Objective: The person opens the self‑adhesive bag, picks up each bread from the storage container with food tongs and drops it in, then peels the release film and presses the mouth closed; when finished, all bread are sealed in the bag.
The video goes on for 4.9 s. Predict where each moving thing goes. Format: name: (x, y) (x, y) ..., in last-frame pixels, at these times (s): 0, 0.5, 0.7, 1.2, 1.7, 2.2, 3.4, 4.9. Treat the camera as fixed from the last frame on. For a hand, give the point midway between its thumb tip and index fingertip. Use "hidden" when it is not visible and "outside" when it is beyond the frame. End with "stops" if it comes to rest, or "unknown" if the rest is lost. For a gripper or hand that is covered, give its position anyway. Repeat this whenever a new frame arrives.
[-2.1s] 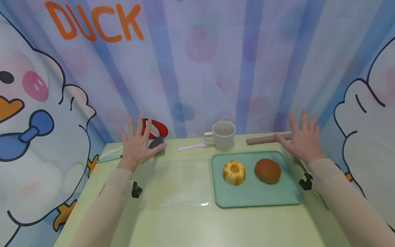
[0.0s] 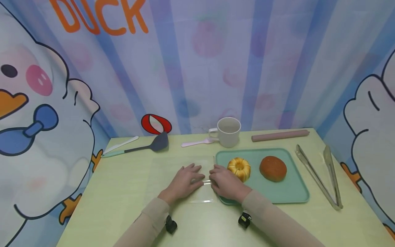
left hand: (203, 176) (202, 176) (201, 175) (199, 169) (199, 173) (197, 172) (191, 166) (189, 167)
right hand: (210, 178) (209, 178) (209, 178) (204, 175) (202, 175) (202, 176) (202, 179) (255, 160)

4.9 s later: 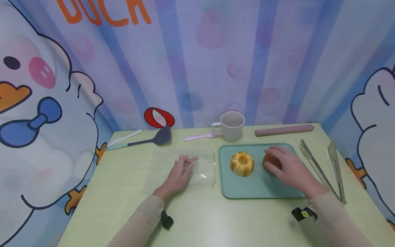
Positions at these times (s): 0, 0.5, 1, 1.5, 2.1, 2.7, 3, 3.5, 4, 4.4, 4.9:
round brown bun: (273, 163) (273, 163) (273, 163) (273, 163) (273, 163) (273, 163) (273, 163) (273, 163) (276, 163) (276, 162) (271, 152)
metal food tongs: (328, 172) (328, 172) (328, 172) (328, 169) (324, 160) (313, 165) (307, 169) (303, 173) (300, 172) (301, 171) (297, 161)
right hand: (258, 155) (283, 157) (311, 161) (321, 165) (318, 161) (305, 164) (301, 169) (299, 172) (297, 171) (298, 171) (295, 163)

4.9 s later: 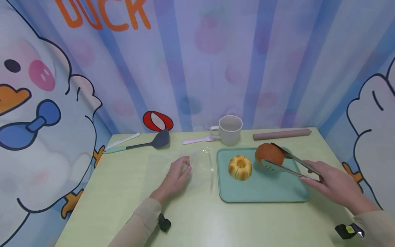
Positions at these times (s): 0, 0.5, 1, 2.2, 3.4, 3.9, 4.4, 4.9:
round brown bun: (269, 156) (248, 152) (226, 158) (208, 167) (198, 173) (196, 174) (194, 175) (193, 176)
metal food tongs: (294, 165) (271, 160) (249, 162) (230, 166) (219, 170) (217, 170) (214, 172) (213, 172)
left hand: (190, 163) (190, 163) (190, 163) (193, 165) (196, 166) stops
right hand: (293, 167) (273, 162) (252, 162) (232, 162) (219, 167) (217, 167) (214, 168) (212, 169)

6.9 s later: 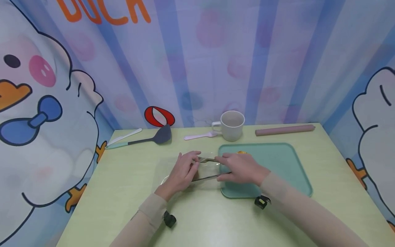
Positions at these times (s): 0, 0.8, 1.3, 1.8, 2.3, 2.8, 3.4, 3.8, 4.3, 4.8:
yellow fluted ring bread: (242, 157) (242, 157) (242, 157) (242, 157) (242, 157) (243, 162) (220, 158) (210, 166) (205, 166) (206, 166)
metal food tongs: (213, 169) (233, 163) (260, 162) (270, 166) (268, 169) (268, 167) (249, 161) (237, 165) (232, 165) (230, 165)
right hand: (214, 166) (234, 162) (261, 161) (270, 165) (267, 167) (268, 165) (250, 160) (239, 162) (233, 162) (231, 162)

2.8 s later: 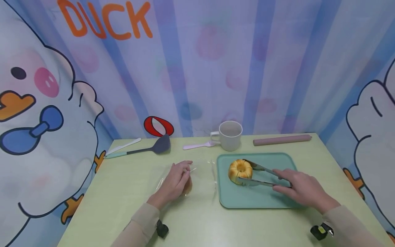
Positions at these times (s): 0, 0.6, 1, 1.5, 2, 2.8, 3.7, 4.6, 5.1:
yellow fluted ring bread: (240, 172) (218, 167) (208, 175) (204, 176) stops
metal food tongs: (266, 176) (247, 170) (235, 174) (230, 175) (228, 175) (227, 176) (234, 174) (273, 162) (298, 158)
right hand: (266, 174) (248, 169) (237, 172) (231, 171) (229, 171) (228, 173) (236, 171) (269, 161) (295, 158)

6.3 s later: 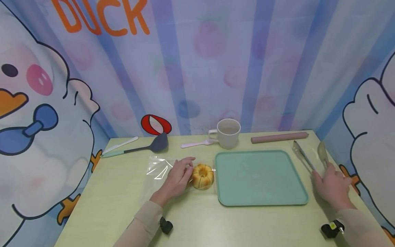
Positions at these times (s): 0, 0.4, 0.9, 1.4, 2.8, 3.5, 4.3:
left hand: (192, 165) (192, 164) (192, 164) (192, 164) (197, 161) (208, 157) (205, 157)
right hand: (312, 165) (310, 161) (260, 156) (224, 166) (203, 184) stops

